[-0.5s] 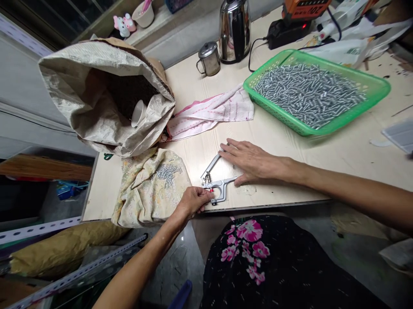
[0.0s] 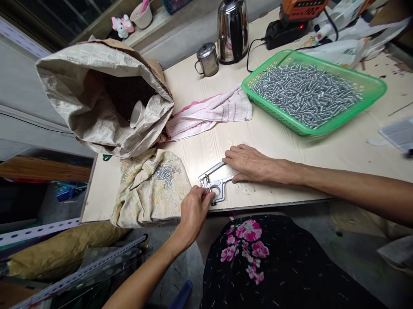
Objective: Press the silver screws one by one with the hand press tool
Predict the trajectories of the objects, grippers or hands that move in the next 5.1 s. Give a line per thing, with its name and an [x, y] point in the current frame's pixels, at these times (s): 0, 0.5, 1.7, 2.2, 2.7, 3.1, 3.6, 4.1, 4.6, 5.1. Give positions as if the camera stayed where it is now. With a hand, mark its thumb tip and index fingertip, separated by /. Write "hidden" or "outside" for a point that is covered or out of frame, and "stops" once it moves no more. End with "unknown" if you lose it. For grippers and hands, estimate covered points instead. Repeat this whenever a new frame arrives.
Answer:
silver hand press tool: [219, 181] [228, 172] [218, 174] [214, 173] [220, 180] [217, 180] [218, 180] [217, 181] [219, 177] [227, 173]
small silver screw: hidden hidden hidden hidden hidden [195, 188] [207, 191] [207, 194] hidden hidden
left hand: [215, 191]/[212, 195] [229, 178]/[230, 165] [252, 201]/[243, 181] [246, 200]/[242, 187] [161, 188]/[165, 189] [191, 189]/[192, 190] [208, 191]/[207, 194] [212, 191]/[208, 198] [218, 186]/[214, 173] [229, 178]/[227, 172]
right hand: [232, 179]/[230, 167] [235, 172]/[235, 166] [210, 187]/[209, 190] [198, 192]/[197, 196] unknown

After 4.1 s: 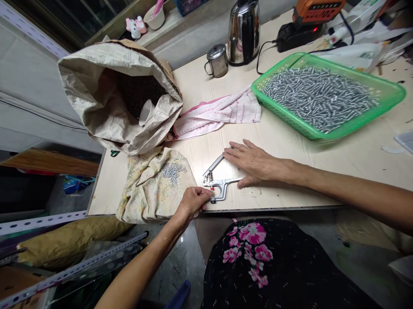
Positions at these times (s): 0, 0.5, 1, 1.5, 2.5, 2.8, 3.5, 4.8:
silver hand press tool: [223, 181] [225, 178] [233, 173] [229, 175] [222, 188] stops
left hand: [217, 191]/[213, 198] [224, 186]/[220, 173] [235, 179]/[233, 173] [245, 191]/[241, 172] [212, 184]/[212, 179] [183, 171]/[182, 173] [185, 168]/[185, 170] [179, 169]/[182, 168]
right hand: [236, 186]/[222, 158] [234, 178]/[231, 170] [240, 173]/[241, 172] [239, 164]/[240, 161] unknown

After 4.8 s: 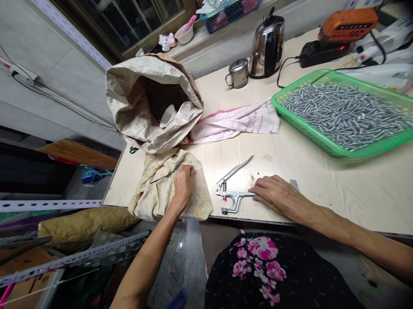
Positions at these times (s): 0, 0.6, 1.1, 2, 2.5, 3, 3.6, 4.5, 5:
silver hand press tool: [236, 193] [239, 192] [239, 192] [242, 188] [251, 183] [245, 182] [237, 186] [239, 193] [237, 191]
left hand: [192, 171]/[195, 170] [229, 201]/[224, 206] [230, 203]/[225, 208] [244, 196]/[240, 180] [254, 188]/[252, 181] [255, 192]/[254, 177] [278, 234]/[268, 216] [220, 204]/[222, 202] [228, 195]/[227, 200]
right hand: [254, 195]/[252, 196] [259, 189]/[260, 197] [256, 192]/[259, 196] [251, 193]/[248, 180] [256, 187]/[258, 180] [255, 183]/[254, 174] [227, 203]/[230, 203] [239, 177]/[234, 179] [235, 175]/[232, 176]

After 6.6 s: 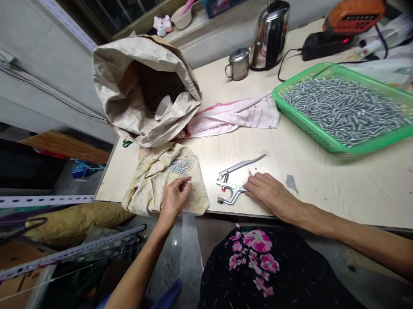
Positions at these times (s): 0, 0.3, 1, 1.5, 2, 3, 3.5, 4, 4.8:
silver hand press tool: [236, 187] [235, 186] [236, 186] [236, 186] [236, 189] [237, 190] [237, 189] [248, 180] [235, 184]
small silver screw: [190, 179] [222, 193] [226, 194] [226, 196] [229, 200] [229, 202] [229, 203] hidden hidden
left hand: [191, 183]/[191, 180] [224, 193]/[220, 196] [229, 194]/[223, 200] [229, 196]/[225, 202] [231, 201]/[227, 207] [232, 201]/[228, 207] [230, 200]/[226, 205] [251, 187]/[251, 167] [272, 215]/[268, 189]
right hand: [248, 189]/[249, 193] [251, 181]/[249, 187] [251, 180]/[251, 187] [251, 181]/[250, 188] [236, 160]/[239, 161] [241, 175]/[240, 164] [248, 188]/[237, 168] [257, 188]/[255, 172] [250, 156]/[252, 158]

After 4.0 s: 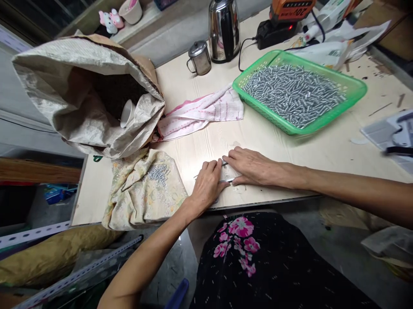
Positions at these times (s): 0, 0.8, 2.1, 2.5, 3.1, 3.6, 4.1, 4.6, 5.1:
silver hand press tool: [226, 174] [214, 181] [216, 185] [214, 184] [214, 185] [215, 185] [214, 185] [220, 181] [222, 176]
small silver screw: hidden hidden hidden [188, 192] [203, 198] [205, 200] [205, 200] hidden hidden
left hand: [226, 181]/[224, 162] [246, 204]/[240, 181] [158, 186]/[160, 187] [189, 195]/[187, 194] [207, 197]/[203, 202] [211, 198]/[205, 203] [211, 198]/[205, 204] [224, 189]/[220, 169] [222, 177]/[222, 175]
right hand: [232, 181]/[228, 166] [222, 152]/[225, 153] unknown

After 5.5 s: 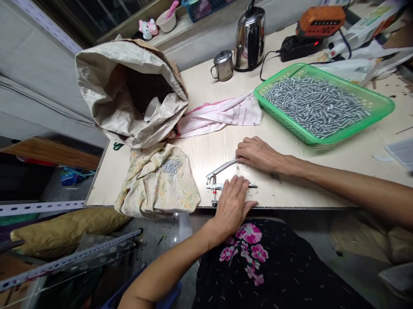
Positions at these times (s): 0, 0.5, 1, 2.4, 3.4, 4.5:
left hand: [253, 200]/[248, 179] [237, 217]/[238, 210] [181, 175]/[182, 175] [218, 191]/[212, 196] [217, 190]/[213, 196] [219, 195]/[213, 201]
right hand: [237, 158]/[238, 158] [214, 196]/[215, 198] [252, 136]/[247, 138] [238, 183]/[239, 191] [240, 184]/[239, 191] [239, 191]/[227, 161]

